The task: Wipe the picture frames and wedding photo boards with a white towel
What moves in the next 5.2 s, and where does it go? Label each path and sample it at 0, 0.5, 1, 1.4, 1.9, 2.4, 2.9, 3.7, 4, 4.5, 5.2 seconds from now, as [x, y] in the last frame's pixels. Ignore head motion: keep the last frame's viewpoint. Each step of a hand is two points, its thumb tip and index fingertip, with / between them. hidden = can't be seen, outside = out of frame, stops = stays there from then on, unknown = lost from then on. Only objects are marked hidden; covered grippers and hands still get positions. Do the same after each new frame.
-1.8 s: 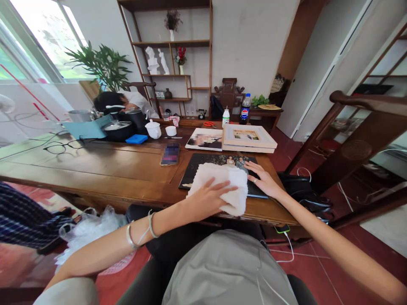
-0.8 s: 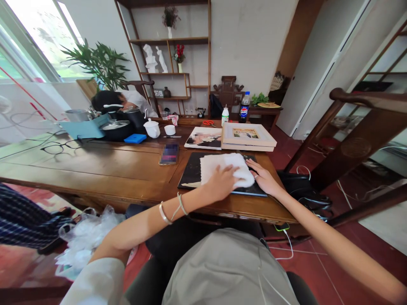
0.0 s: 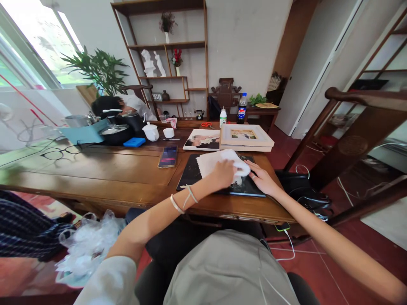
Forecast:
white towel: [223, 164] [239, 155] [203, 157] [210, 185] [196, 154] [202, 178] [195, 155] [199, 157] [201, 162] [209, 168] [223, 187]
left hand: [236, 175]/[236, 171] [246, 160]/[247, 162] [206, 166]/[211, 164] [210, 201]/[214, 201] [201, 164]/[205, 162] [201, 194]/[207, 193] [201, 164]/[205, 162] [204, 168]/[209, 167] [205, 173]/[211, 172] [211, 179]/[218, 177] [229, 204]/[235, 199]

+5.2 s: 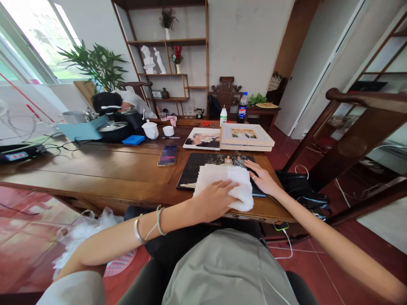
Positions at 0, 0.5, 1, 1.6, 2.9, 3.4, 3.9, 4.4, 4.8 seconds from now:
white towel: [224, 186] [226, 159] [236, 189] [239, 154] [196, 170] [197, 161] [197, 164] [201, 169] [206, 166]
left hand: [230, 203]/[235, 198] [235, 172]/[240, 167] [248, 207]/[251, 203] [244, 160]/[246, 162] [200, 185]/[205, 185] [206, 175]/[203, 173] [203, 177]/[206, 178] [206, 180]/[211, 178] [216, 178]/[218, 175]

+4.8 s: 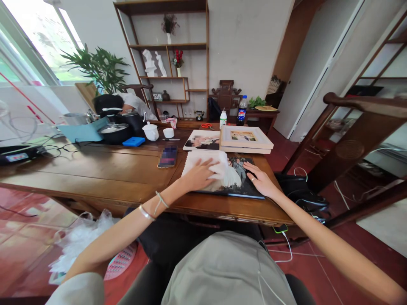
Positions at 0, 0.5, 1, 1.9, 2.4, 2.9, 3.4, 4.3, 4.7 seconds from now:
white towel: [206, 168] [214, 169] [223, 183] [230, 178] [225, 171] [227, 186] [217, 176] [202, 160] [209, 176]
left hand: [215, 180]/[218, 177] [223, 181]/[225, 179] [234, 202]/[233, 197] [240, 194]/[242, 187] [239, 185]/[240, 179] [234, 200]/[238, 197] unknown

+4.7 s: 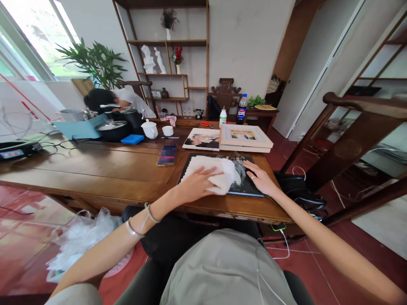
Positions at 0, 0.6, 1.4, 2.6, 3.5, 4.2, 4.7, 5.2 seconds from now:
white towel: [209, 175] [198, 165] [199, 154] [209, 166] [224, 173] [226, 170] [226, 166] [238, 153]
left hand: [216, 193]/[221, 189] [205, 181]/[208, 179] [206, 164]/[207, 160] [218, 179]/[221, 176] [233, 190]/[235, 186] [243, 183]/[240, 178] [238, 179]/[236, 176] [243, 159]/[248, 155]

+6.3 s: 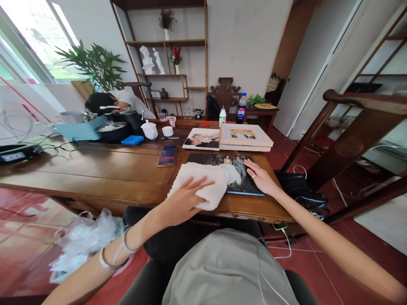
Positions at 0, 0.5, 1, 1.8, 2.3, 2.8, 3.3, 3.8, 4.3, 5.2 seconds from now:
white towel: [198, 185] [200, 158] [212, 170] [212, 181] [213, 164] [222, 169] [235, 178] [220, 160] [231, 156] [200, 177]
left hand: [200, 207]/[207, 205] [211, 169]/[213, 165] [218, 185]/[222, 181] [214, 204]/[219, 200] [222, 176]/[225, 172] [234, 185]/[237, 179] [251, 198]/[252, 191] [225, 170]/[233, 166] [237, 163]/[240, 161] [198, 196]/[209, 193]

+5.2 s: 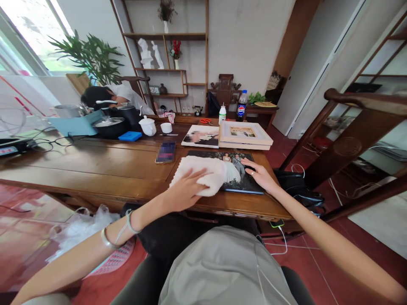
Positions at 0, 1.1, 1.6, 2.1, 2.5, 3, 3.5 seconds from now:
white towel: [199, 175] [192, 161] [193, 157] [203, 168] [205, 152] [214, 174] [215, 163]
left hand: [196, 193]/[207, 190] [197, 173]/[198, 171] [200, 169]/[202, 168] [209, 182]/[212, 180] [214, 163]/[215, 160] [220, 193]/[226, 189] [224, 177]/[227, 173]

